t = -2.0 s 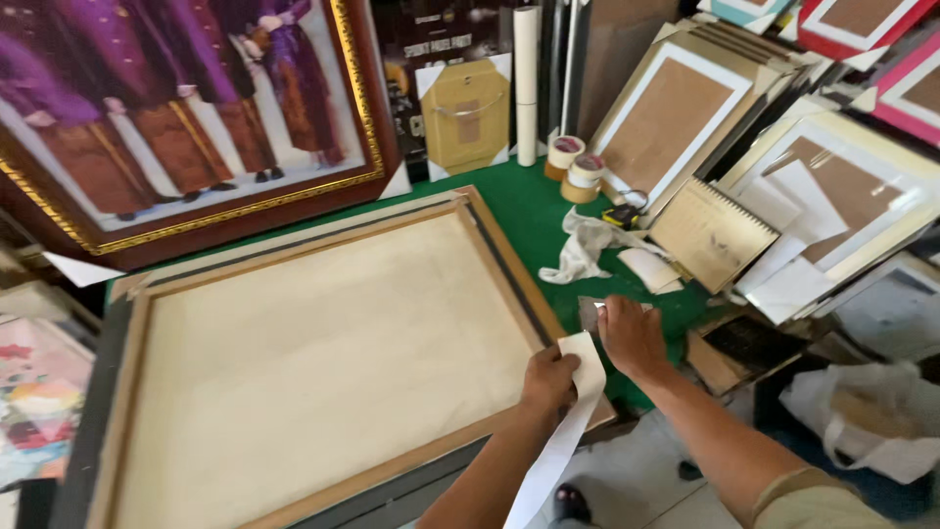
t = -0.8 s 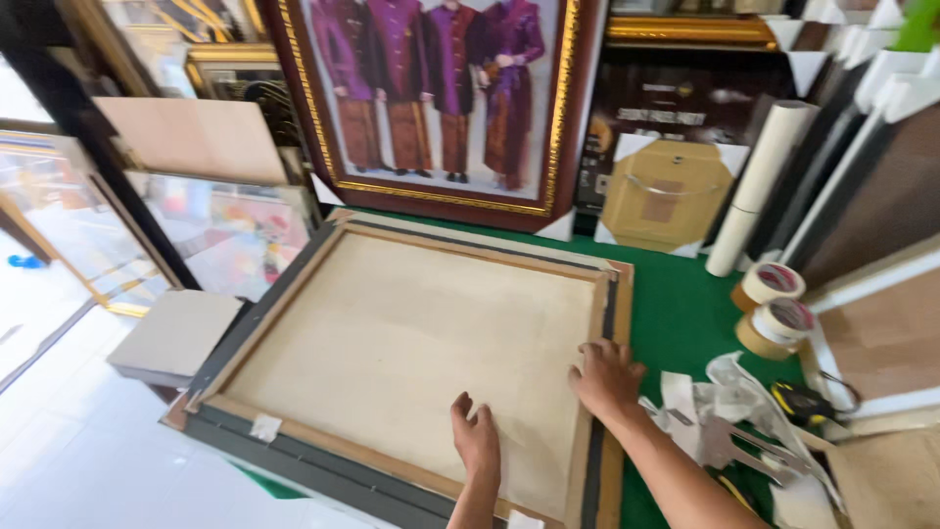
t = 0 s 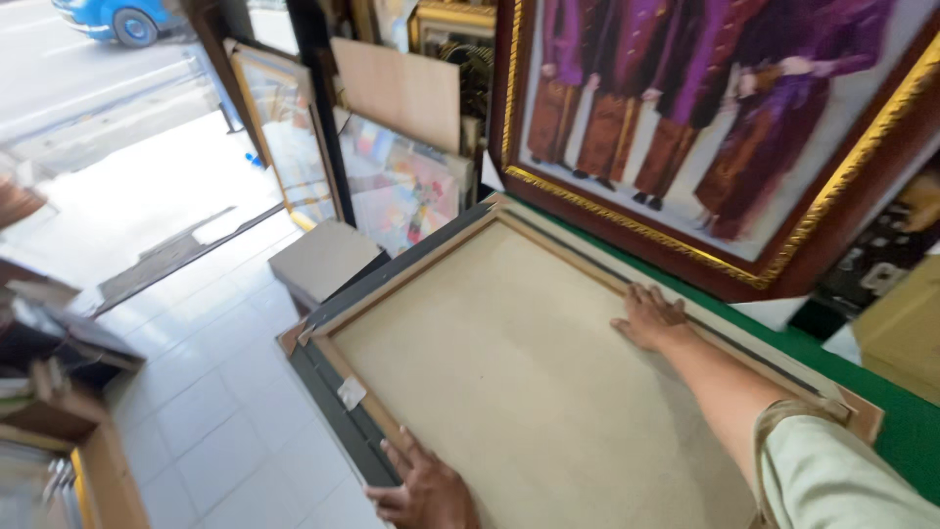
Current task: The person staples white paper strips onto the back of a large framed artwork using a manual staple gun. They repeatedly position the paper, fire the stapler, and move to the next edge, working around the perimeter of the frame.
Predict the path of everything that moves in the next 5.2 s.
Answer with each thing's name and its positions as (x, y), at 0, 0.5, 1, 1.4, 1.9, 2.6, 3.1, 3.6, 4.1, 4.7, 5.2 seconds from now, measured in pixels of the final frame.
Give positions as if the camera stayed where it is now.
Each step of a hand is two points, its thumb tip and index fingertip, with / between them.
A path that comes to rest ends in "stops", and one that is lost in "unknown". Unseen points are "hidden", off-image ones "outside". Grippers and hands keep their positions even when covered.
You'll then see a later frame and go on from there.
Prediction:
large black-framed canvas: (543, 389) (514, 402) (443, 389) (426, 345) (516, 289) (606, 392) (537, 456) (528, 458) (527, 359) (494, 353) (509, 348)
left hand: (424, 456)/(401, 432) (367, 449)/(294, 465) (265, 406)/(207, 401) (240, 286)/(197, 251) (394, 147)/(381, 84) (588, 201)/(615, 141) (593, 306)/(641, 268) (595, 318)/(621, 292) (523, 396)/(562, 385) (441, 396)/(471, 371) (501, 459)/(524, 436)
right hand: (608, 321)/(626, 285) (565, 305)/(596, 276) (541, 307)/(592, 280) (533, 326)/(618, 328) (589, 439)/(655, 506) outside outside outside (416, 515)/(420, 507) (418, 429)/(469, 441) outside

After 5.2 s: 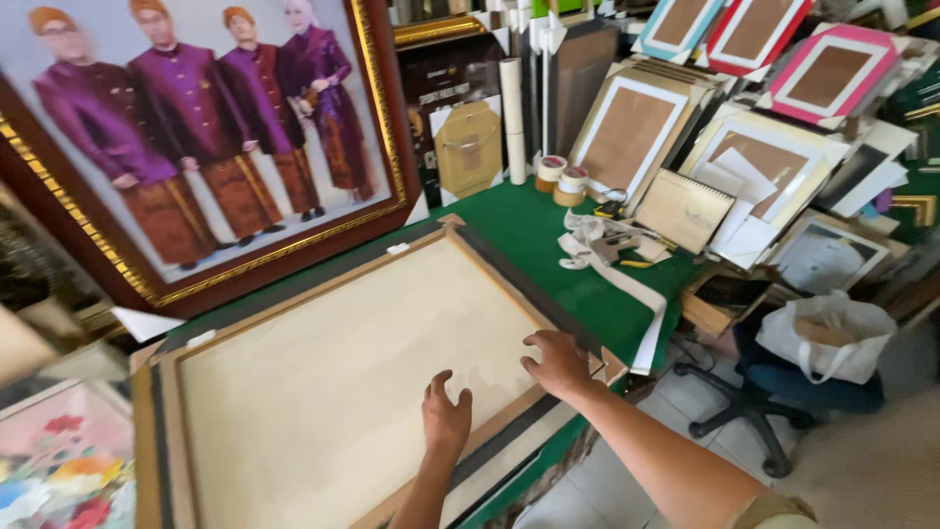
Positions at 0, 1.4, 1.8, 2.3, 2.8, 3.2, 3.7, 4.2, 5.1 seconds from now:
long white paper strip: (642, 298) (618, 254) (613, 270) (599, 414) (561, 386) (572, 399) (569, 392) (565, 385) (558, 403)
metal staple gun with yellow handle: (620, 248) (595, 246) (585, 219) (586, 315) (583, 333) (576, 336) (562, 339) (550, 347) (580, 381)
left hand: (463, 394)/(449, 374) (529, 219)/(523, 221) (534, 257)/(527, 266) (546, 403)/(549, 414) (528, 382)/(526, 393) (530, 383)/(525, 393) (541, 384)/(542, 402) (550, 376)/(543, 397) (559, 399)/(552, 416)
right hand: (521, 360)/(523, 345) (612, 268)/(590, 237) (582, 235)/(580, 234) (558, 329)/(566, 333) (558, 354)/(560, 346) (565, 353)/(562, 343) (542, 360)/(547, 348) (537, 365)/(545, 354) (537, 357)/(551, 379)

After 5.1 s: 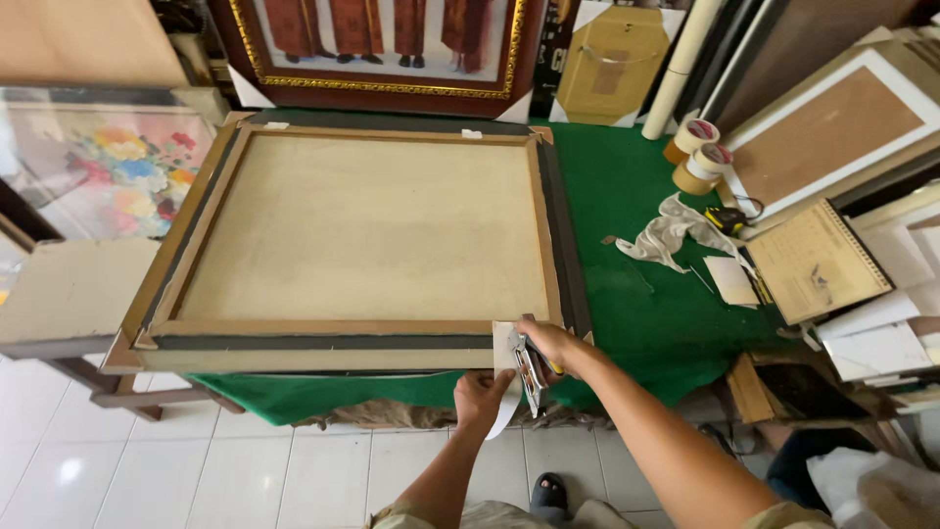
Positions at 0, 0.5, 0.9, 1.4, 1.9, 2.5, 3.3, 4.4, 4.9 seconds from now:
long white paper strip: (505, 375) (504, 362) (511, 361) (512, 365) (497, 407) (515, 347) (514, 378) (487, 359) (498, 384)
metal staple gun with yellow handle: (532, 370) (512, 377) (529, 380) (511, 377) (518, 359) (505, 339) (605, 345) (643, 304) (643, 304)
small cutter blade: (608, 240) (608, 240) (608, 240) (608, 240) (608, 240) (608, 240) (608, 240) (586, 234) (496, 331)
left hand: (514, 373)/(502, 382) (514, 376)/(505, 384) (520, 380)/(509, 385) (518, 380)/(512, 386) (512, 379)/(511, 382) (494, 376)/(492, 385) (533, 436)/(519, 432) (503, 302)/(485, 289) (492, 352)/(466, 365)
right hand: (509, 321)/(516, 350) (497, 324)/(510, 363) (522, 336)/(543, 347) (488, 331)/(501, 365) (534, 356)/(519, 347) (513, 366)/(508, 332) (592, 333)/(593, 340) (583, 238)/(583, 235) (497, 340)/(485, 324)

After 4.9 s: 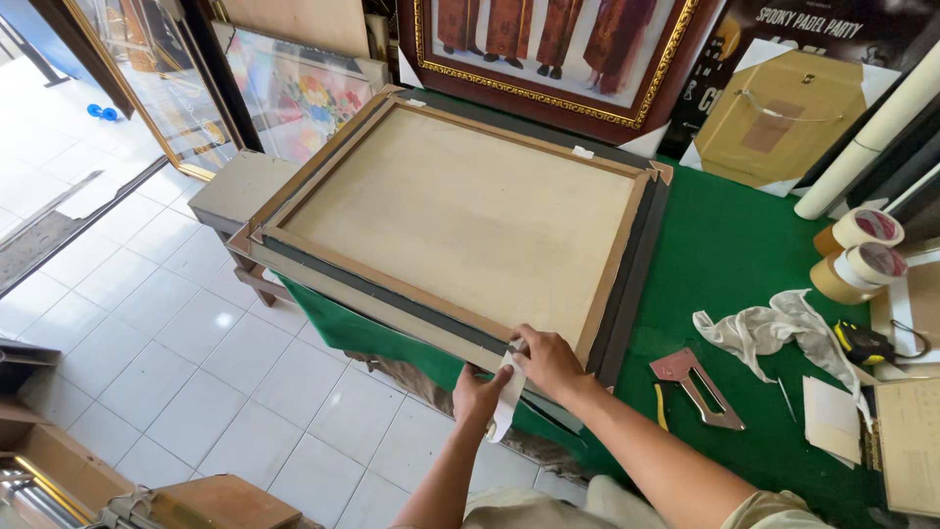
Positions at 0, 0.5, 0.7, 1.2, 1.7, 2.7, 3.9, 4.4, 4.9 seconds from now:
long white paper strip: (507, 400) (505, 396) (503, 404) (502, 404) (492, 412) (522, 412) (334, 294) (306, 286) (312, 283)
metal staple gun with yellow handle: (693, 391) (693, 391) (693, 391) (693, 391) (693, 391) (693, 391) (337, 251) (313, 241) (306, 236)
small cutter blade: (515, 345) (511, 355) (509, 356) (576, 341) (512, 348) (645, 326) hidden hidden hidden
left hand: (512, 367)/(487, 369) (509, 370)/(487, 373) (507, 370)/(484, 374) (512, 376)/(500, 390) (494, 374)/(480, 396) (546, 365)/(538, 378) (334, 266)/(334, 274) (320, 256)/(324, 267) (318, 253)/(324, 263)
right hand: (516, 356)/(513, 337) (507, 354)/(509, 350) (509, 358)/(513, 358) (577, 344)/(577, 341) (521, 346)/(523, 350) (651, 330)/(650, 322) (309, 250)/(363, 267) (295, 237)/(350, 254) (302, 244)/(351, 258)

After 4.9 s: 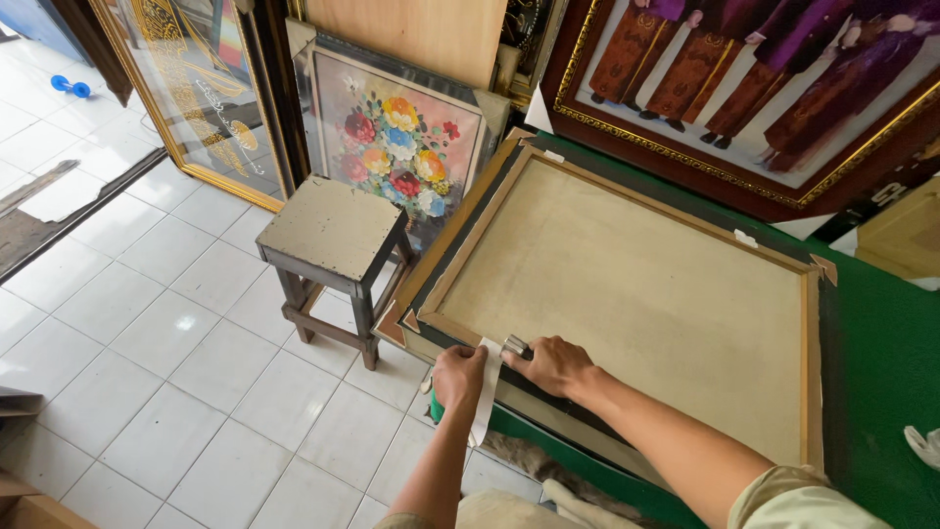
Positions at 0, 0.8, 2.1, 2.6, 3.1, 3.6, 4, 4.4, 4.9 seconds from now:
long white paper strip: (486, 389) (470, 396) outside stops
metal staple gun with yellow handle: (521, 353) (531, 364) (808, 418) outside outside outside outside outside outside
left hand: (487, 350)/(482, 356) (494, 352)/(485, 355) (795, 391)/(740, 389) outside outside outside outside outside outside
right hand: (501, 355)/(534, 361) (508, 354)/(537, 360) (729, 418)/(760, 398) outside outside outside outside outside outside

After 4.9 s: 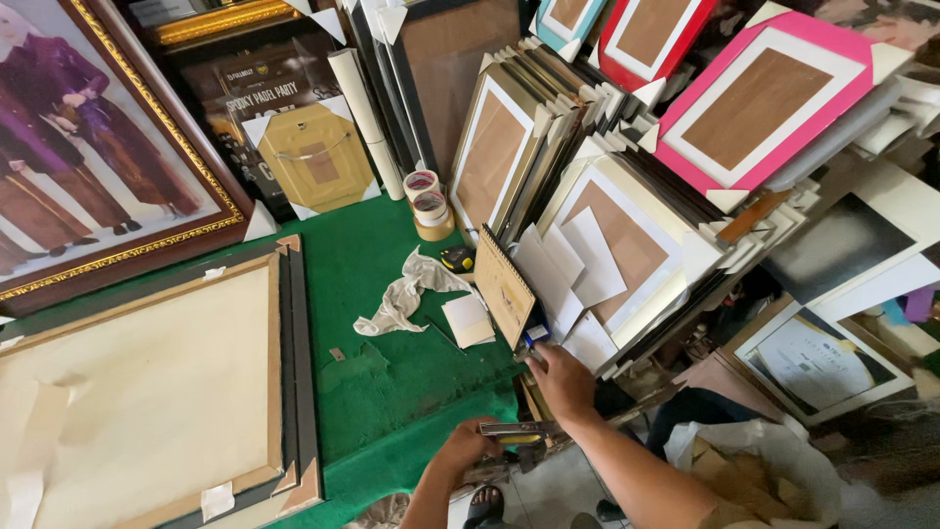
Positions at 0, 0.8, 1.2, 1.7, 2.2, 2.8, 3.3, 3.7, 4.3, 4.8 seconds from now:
long white paper strip: (35, 453) (35, 453) (35, 453) (35, 453) (35, 453) (35, 453) (35, 453) (35, 453) outside outside
metal staple gun with yellow handle: (517, 432) (522, 425) (520, 418) (509, 404) (428, 439) (246, 519) outside outside (41, 461) outside
strip of staples: (535, 357) (536, 352) (536, 352) (512, 396) (428, 438) hidden hidden hidden hidden hidden
left hand: (495, 455)/(503, 439) (496, 444)/(507, 430) (501, 437)/(509, 421) (504, 427)/(507, 408) (445, 458)/(442, 427) outside outside outside (57, 376)/(49, 389) outside
right hand: (527, 359)/(536, 344) (540, 345)/(539, 358) (543, 348)/(538, 362) (510, 397)/(508, 386) (435, 440)/(431, 437) (250, 462)/(234, 473) outside outside (34, 451)/(42, 455) outside

